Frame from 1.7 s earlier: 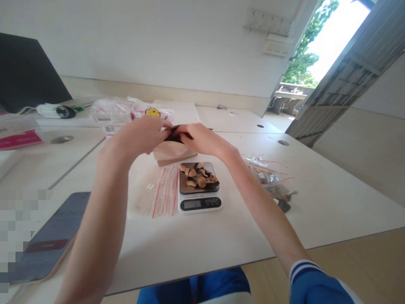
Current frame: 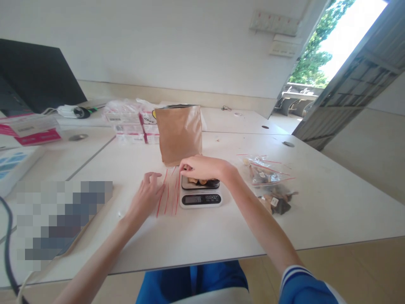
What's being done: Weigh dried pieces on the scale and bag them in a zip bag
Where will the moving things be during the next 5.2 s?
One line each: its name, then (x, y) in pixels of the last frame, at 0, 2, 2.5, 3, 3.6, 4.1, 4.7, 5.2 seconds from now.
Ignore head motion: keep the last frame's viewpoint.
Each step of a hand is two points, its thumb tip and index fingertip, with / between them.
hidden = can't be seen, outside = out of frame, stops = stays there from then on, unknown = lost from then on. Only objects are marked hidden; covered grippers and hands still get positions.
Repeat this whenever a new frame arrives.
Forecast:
clear zip bag with red seal: (161, 192) hidden (166, 184) (164, 187) (165, 183) (165, 182) (168, 182) (169, 180)
bunch of dried brown slices: hidden (200, 168) (207, 167) (165, 169) hidden hidden hidden hidden
pinch of dried tan slices: hidden hidden hidden hidden (186, 167) (177, 141) hidden hidden
bunch of dried brown slices: hidden hidden hidden hidden hidden (190, 166) (191, 166) (197, 153)
right hand: (184, 173)/(181, 174) (199, 172)/(199, 165) (205, 165)/(202, 165) (152, 155)/(154, 158) (178, 170)/(175, 169) (186, 144)/(180, 145) (185, 170)/(186, 163) (190, 157)/(192, 147)

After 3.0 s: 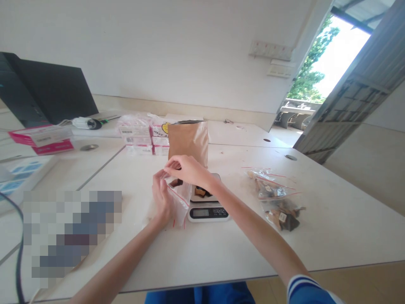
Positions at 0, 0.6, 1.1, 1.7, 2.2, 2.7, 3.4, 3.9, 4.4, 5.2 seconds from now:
pinch of dried tan slices: hidden (194, 180) (188, 155) hidden hidden hidden hidden hidden hidden hidden
bunch of dried brown slices: hidden hidden (199, 180) (198, 179) (205, 167) (188, 188) hidden hidden hidden hidden
bunch of dried brown slices: hidden hidden (203, 192) (203, 192) (203, 192) (203, 192) (205, 189) (176, 183) (175, 184) (173, 190)
dried brown slice: hidden hidden hidden hidden hidden hidden hidden hidden (206, 181) (184, 193)
left hand: (161, 179)/(167, 171) (159, 177)/(165, 172) (160, 176)/(166, 171) (163, 179)/(169, 173) (163, 177)/(168, 171) (164, 176)/(171, 170) (156, 176)/(170, 168) (154, 173)/(168, 167) (159, 174)/(168, 167) (152, 185)/(164, 168)
right hand: (165, 168)/(167, 171) (186, 183)/(182, 182) (196, 158)/(190, 158) (192, 182)/(193, 175) (198, 170)/(200, 160) (178, 168)/(173, 158) (206, 185)/(200, 184) (175, 166)/(171, 158) (205, 184)/(201, 184) (185, 216)/(199, 181)

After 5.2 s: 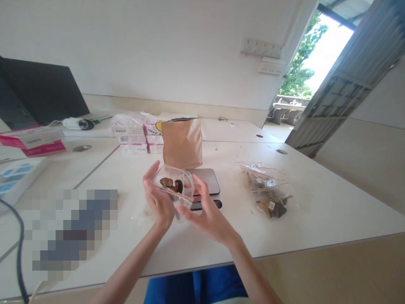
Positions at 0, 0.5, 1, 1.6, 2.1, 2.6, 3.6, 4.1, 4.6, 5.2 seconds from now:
clear zip bag with red seal: (174, 191) (200, 198) (201, 205) (203, 211) (203, 212) (203, 213) (201, 219) stops
left hand: (146, 179)/(158, 164) (176, 187)/(177, 179) (176, 187)/(181, 186) (178, 195)/(181, 188) (178, 199)/(177, 201) (182, 201)/(182, 201) (189, 207)/(190, 203) (187, 206)/(187, 206) (193, 208)/(193, 208) (193, 204)/(193, 205)
right hand: (179, 206)/(192, 175) (220, 183)/(215, 185) (228, 189)/(218, 192) (227, 193)/(221, 196) (231, 198)/(225, 199) (230, 200)/(224, 196) (222, 202)/(216, 202) (224, 203)/(219, 203) (220, 206)/(219, 197) (216, 203)/(215, 204)

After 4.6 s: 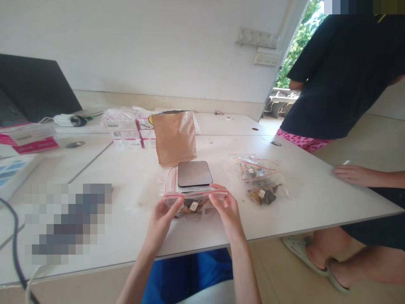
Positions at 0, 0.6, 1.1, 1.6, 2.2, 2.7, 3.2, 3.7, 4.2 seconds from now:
clear zip bag with red seal: (193, 208) (193, 208) (192, 210) (195, 210) (191, 204) (190, 204) (193, 202) (245, 213) (266, 201)
left hand: (183, 197)/(184, 198) (183, 194)/(184, 195) (186, 196)/(187, 200) (189, 198)/(189, 201) (189, 193)/(190, 196) (189, 194)/(190, 195) (191, 189)/(192, 192) (213, 183)/(223, 183) (171, 110)/(168, 95)
right hand: (209, 194)/(209, 186) (206, 192)/(205, 193) (202, 198)/(199, 197) (202, 194)/(200, 197) (194, 192)/(192, 193) (192, 192)/(191, 191) (198, 188)/(197, 190) (262, 182)/(256, 198) (278, 189)/(285, 178)

